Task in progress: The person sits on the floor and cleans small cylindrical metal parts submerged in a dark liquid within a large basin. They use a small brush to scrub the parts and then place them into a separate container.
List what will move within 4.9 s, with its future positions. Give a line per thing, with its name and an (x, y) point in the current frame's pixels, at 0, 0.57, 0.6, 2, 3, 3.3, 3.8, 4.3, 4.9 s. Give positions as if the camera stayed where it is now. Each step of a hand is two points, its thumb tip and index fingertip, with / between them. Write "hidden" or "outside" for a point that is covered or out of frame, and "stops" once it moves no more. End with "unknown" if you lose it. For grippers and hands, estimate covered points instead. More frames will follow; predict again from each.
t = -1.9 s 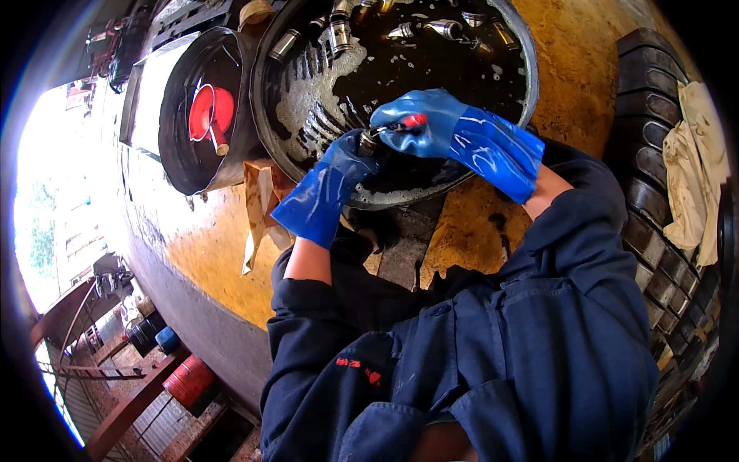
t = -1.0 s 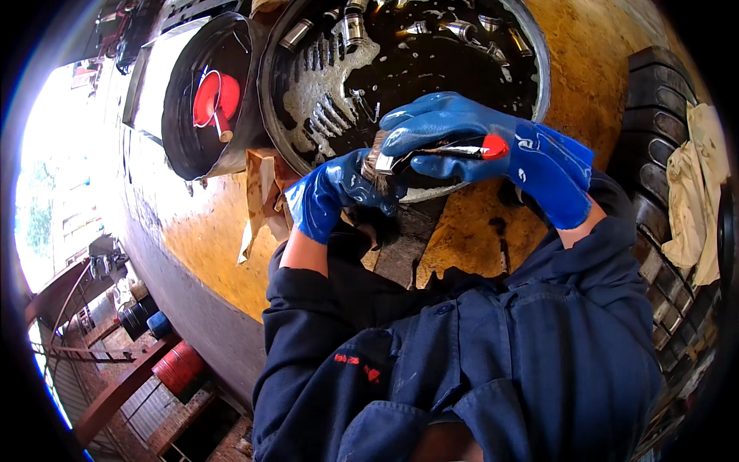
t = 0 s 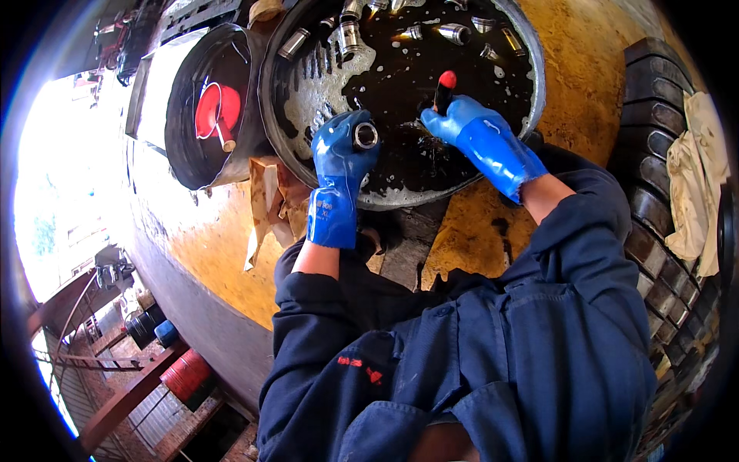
paintbrush with red-tipped handle: (440, 106) (409, 114) (407, 115) (457, 133) (454, 136) (455, 134) (459, 134) (438, 140) (430, 147)
shiny cylindrical metal sleeve: (365, 136) (374, 136) (376, 136) (302, 131) (293, 136) (299, 130) (251, 193) hidden hidden
left hand: (372, 133)/(367, 116) (371, 144)/(372, 117) (374, 145)/(375, 117) (289, 115)/(295, 104) (280, 136)/(285, 117) (274, 125)/(284, 108) (247, 191)/(232, 181) (238, 149)/(242, 143) (369, 69)/(343, 56)
right hand: (423, 110)/(437, 115) (389, 130)/(391, 120) (391, 132)/(391, 120) (437, 141)/(445, 136) (439, 138)/(446, 134) (440, 137)/(446, 133) (440, 138)/(446, 131) (431, 139)/(440, 139) (426, 147)/(440, 147)

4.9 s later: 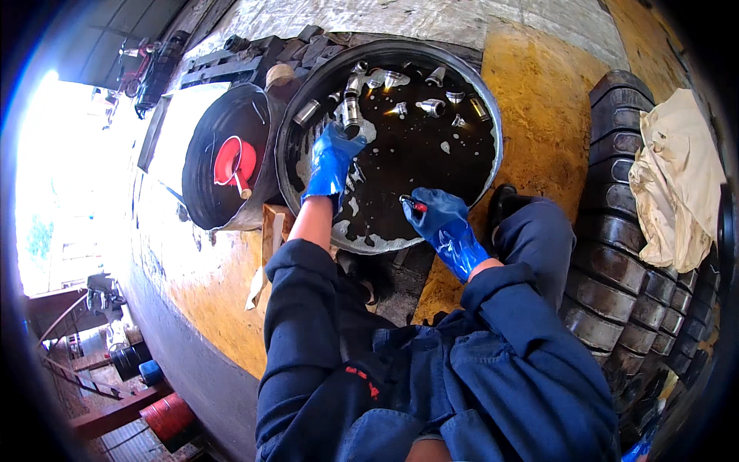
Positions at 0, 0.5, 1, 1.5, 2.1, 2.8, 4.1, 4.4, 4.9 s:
paintbrush with red-tipped handle: (412, 203) (412, 211) (416, 211) (407, 169) (402, 186) (422, 171) (405, 175) (410, 167) (420, 169)
shiny cylindrical metal sleeve: (351, 112) (355, 112) (365, 118) (363, 204) (375, 206) (385, 201) (376, 214) (384, 213) (392, 211)
left hand: (364, 139)/(344, 127) (354, 133)/(352, 93) (359, 137)/(352, 108) (375, 222)/(364, 186) (382, 229)/(376, 192) (378, 205)/(387, 186) (382, 219)/(373, 209) (386, 215)/(377, 206) (379, 220)/(378, 205)
right hand: (409, 203)/(420, 203) (410, 206)/(422, 211) (408, 207)/(418, 211) (391, 176)/(390, 180) (389, 194)/(386, 193) (412, 171)/(422, 181) (393, 176)/(402, 185) (398, 175)/(412, 181) (403, 179)/(415, 185)

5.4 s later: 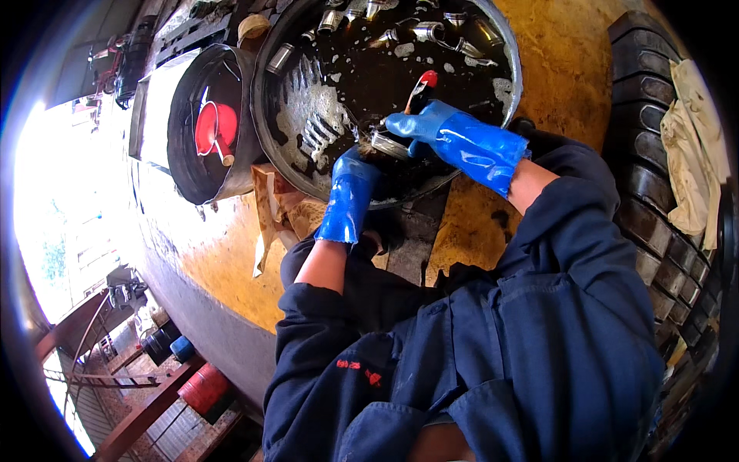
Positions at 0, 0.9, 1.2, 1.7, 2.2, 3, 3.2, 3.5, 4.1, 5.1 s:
paintbrush with red-tipped handle: (406, 115) (420, 109) (405, 109) (407, 117) (435, 87) (401, 89) (421, 101) (426, 111) (412, 104) (399, 108)
shiny cylindrical metal sleeve: (394, 154) (393, 155) (390, 149) (384, 140) (378, 131) (342, 139) (359, 138) (363, 138) (346, 140) (342, 136)
left hand: (383, 162)/(376, 152) (393, 165)/(386, 162) (388, 163)/(375, 155) (385, 160)/(378, 144) (364, 143)/(369, 129) (331, 145)/(346, 136) (338, 148)/(347, 124) (342, 139)/(357, 124) (329, 126)/(341, 129) (345, 134)/(341, 121)
right hand: (391, 120)/(406, 128) (411, 117)/(426, 122) (391, 112)/(401, 119) (391, 124)/(405, 126) (421, 86)/(433, 98) (380, 98)/(386, 104) (399, 93)/(404, 101) (410, 94)/(414, 102) (400, 101)/(413, 112) (377, 112)/(377, 115)

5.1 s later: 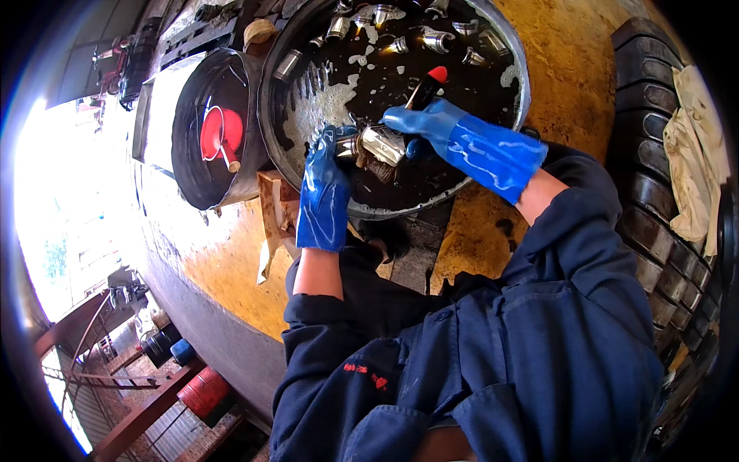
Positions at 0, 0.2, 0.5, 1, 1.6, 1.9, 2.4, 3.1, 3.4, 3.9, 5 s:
paintbrush with red-tipped handle: (405, 119) (397, 143) (392, 155) (402, 134) (421, 121) (427, 117) (435, 118) (442, 96) (413, 110) (414, 118) (434, 113)
shiny cylindrical metal sleeve: (348, 147) (354, 148) (352, 157) (347, 158) (375, 161) (393, 160) (407, 154) (383, 141) (380, 149) (362, 161) (358, 147)
left hand: (351, 145)/(347, 132) (334, 137)/(350, 142) (340, 145)/(354, 144) (343, 147)/(357, 158) (363, 141)/(368, 149) (412, 169)/(395, 149) (431, 164)/(412, 145) (403, 154)/(395, 139) (398, 165)/(391, 145) (372, 178)/(369, 157) (362, 150)/(356, 132)
right hand: (383, 123)/(383, 125) (384, 149)/(371, 137) (390, 147)/(372, 134) (404, 141)/(382, 128) (405, 130)/(422, 135) (411, 126)/(426, 129) (425, 132)/(441, 139) (426, 102)/(433, 108) (397, 115)/(406, 123) (410, 128)/(396, 121) (419, 119)/(437, 126)

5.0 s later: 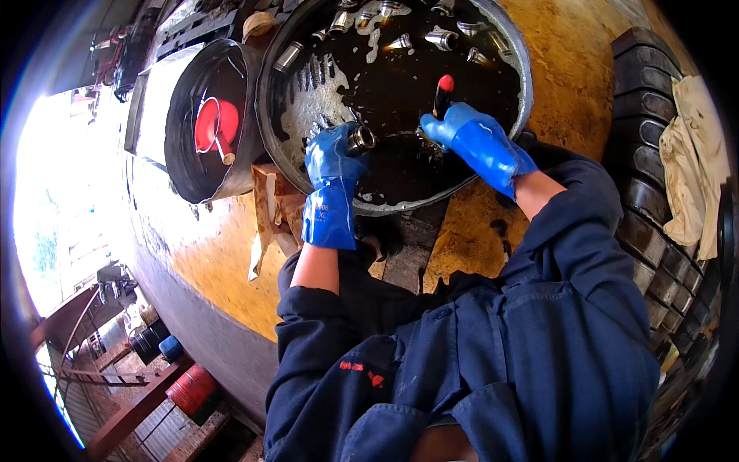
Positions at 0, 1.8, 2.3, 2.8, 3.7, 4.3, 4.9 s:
paintbrush with red-tipped handle: (438, 111) (418, 149) (425, 116) (408, 120) (436, 100) (443, 130) (460, 116)
shiny cylindrical metal sleeve: (359, 141) (379, 163) (371, 142) (369, 143) (358, 131) (348, 120) (337, 124)
left hand: (363, 144)/(358, 126) (384, 180)/(389, 158) (365, 159)/(365, 139) (365, 154)/(366, 130) (411, 167)/(393, 145) (355, 135)/(337, 97) (348, 135)/(327, 104)
right hand: (423, 116)/(440, 124) (410, 155)/(387, 150) (407, 121)/(424, 128) (391, 129)/(398, 134) (425, 105)/(435, 109) (441, 131)/(445, 126) (451, 122)/(453, 117)

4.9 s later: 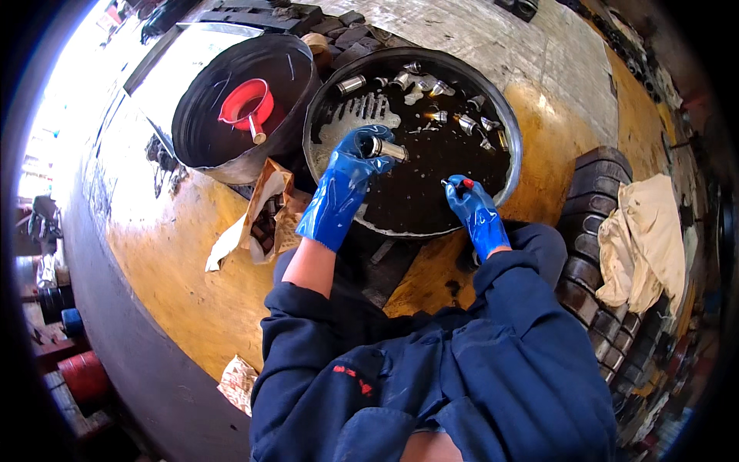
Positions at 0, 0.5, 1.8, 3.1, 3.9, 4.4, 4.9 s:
paintbrush with red-tipped handle: (457, 184) (464, 184) (462, 184) (467, 181) (455, 184) (437, 188) (425, 196)
shiny cylindrical metal sleeve: (387, 150) (393, 147) (411, 154) (291, 147) hidden hidden hidden
left hand: (392, 162)/(385, 132) (396, 157)/(391, 128) (408, 166)/(411, 125) (293, 151)/(287, 139) (280, 136)/(285, 131) (437, 135)/(425, 128) (465, 131)/(443, 110)
right hand: (450, 185)/(451, 183) (452, 186)/(454, 182) (452, 185)/(453, 182) (455, 183)/(456, 178) (450, 184)/(452, 185) (438, 192)/(442, 191) (430, 197)/(436, 193)

